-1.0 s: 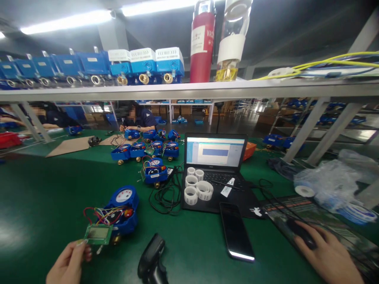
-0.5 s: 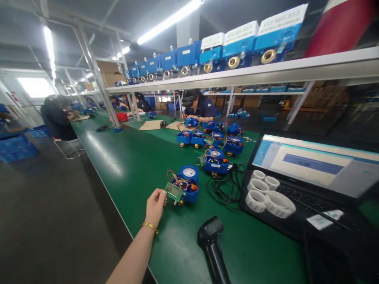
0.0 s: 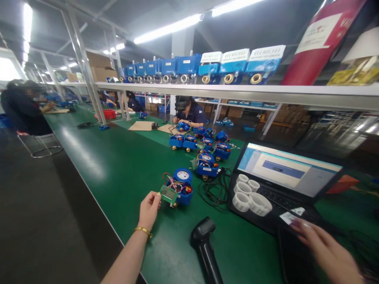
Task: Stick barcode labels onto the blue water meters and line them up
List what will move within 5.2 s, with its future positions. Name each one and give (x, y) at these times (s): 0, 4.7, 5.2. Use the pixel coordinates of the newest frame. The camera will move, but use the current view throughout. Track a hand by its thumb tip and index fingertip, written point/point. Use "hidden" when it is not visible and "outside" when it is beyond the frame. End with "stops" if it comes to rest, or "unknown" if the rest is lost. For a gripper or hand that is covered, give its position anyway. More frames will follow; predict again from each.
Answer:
right hand: (282, 211)/(273, 212) outside outside

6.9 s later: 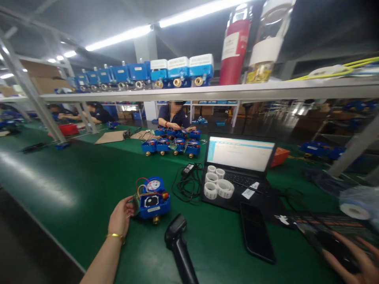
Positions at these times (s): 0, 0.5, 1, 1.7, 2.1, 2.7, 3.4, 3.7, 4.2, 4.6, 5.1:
black handheld barcode scanner: (179, 246) (181, 245) (162, 253) (184, 234) stops
black wired computer mouse: hidden hidden hidden (328, 258) (339, 252) (337, 249) stops
left hand: (130, 198)/(133, 197) (124, 201)/(129, 204) (121, 201)/(127, 206) (122, 201)/(125, 201) (123, 201)/(124, 200) (124, 200)/(124, 200) (124, 200)/(124, 200) (124, 200)/(124, 200) (125, 201)/(124, 200) (128, 204)/(124, 201) (128, 204)/(124, 201)

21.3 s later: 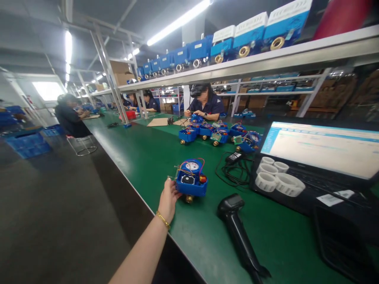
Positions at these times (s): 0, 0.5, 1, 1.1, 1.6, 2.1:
blue water meter with wired circuit board: (191, 181) (191, 181) (191, 179) (189, 180) (185, 173) (183, 177)
left hand: (172, 177)/(178, 182) (174, 176)/(164, 165) (171, 170)/(161, 159) (172, 168)/(161, 159) (186, 197)/(194, 194) (190, 206)/(195, 205)

